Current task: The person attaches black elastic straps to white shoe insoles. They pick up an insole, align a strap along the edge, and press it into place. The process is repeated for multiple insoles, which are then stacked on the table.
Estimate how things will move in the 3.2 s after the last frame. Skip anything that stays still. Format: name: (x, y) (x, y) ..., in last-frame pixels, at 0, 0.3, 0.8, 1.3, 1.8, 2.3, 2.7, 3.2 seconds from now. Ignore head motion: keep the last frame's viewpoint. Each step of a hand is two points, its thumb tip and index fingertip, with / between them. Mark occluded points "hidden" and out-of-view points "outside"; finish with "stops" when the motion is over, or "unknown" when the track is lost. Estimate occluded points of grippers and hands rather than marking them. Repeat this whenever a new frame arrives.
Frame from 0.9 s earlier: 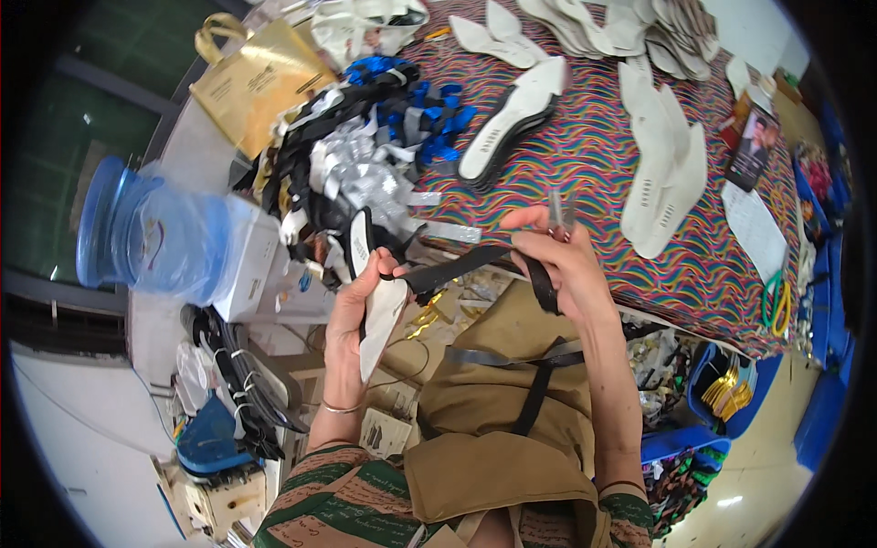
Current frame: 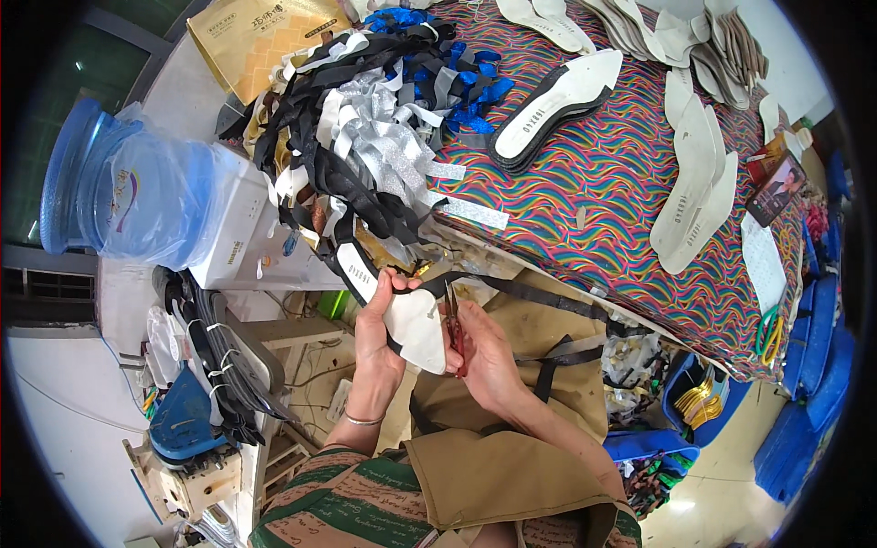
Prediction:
white insole with black edging: (392, 307) (395, 305) (408, 302) (457, 292) (494, 291) (547, 289) (575, 307) (620, 341)
black elastic strap: (514, 289) (517, 288) (539, 292) stops
small thread snips: (455, 329) (456, 332) (471, 323) (543, 328) (575, 335) (599, 336) (612, 355) hidden
left hand: (381, 275)/(392, 275) (382, 273)/(393, 271) (398, 274)/(406, 272) (478, 280)/(485, 272) (531, 297)/(539, 288) (585, 315)/(594, 267) (608, 312)/(611, 316) (630, 353)/(627, 351)
right hand: (466, 311)/(454, 317) (465, 322)/(457, 324) (479, 309)/(471, 309) (544, 328)/(542, 309) (554, 335)/(563, 341) (574, 333)/(586, 353) (596, 345)/(595, 360) (684, 283)/(683, 309)

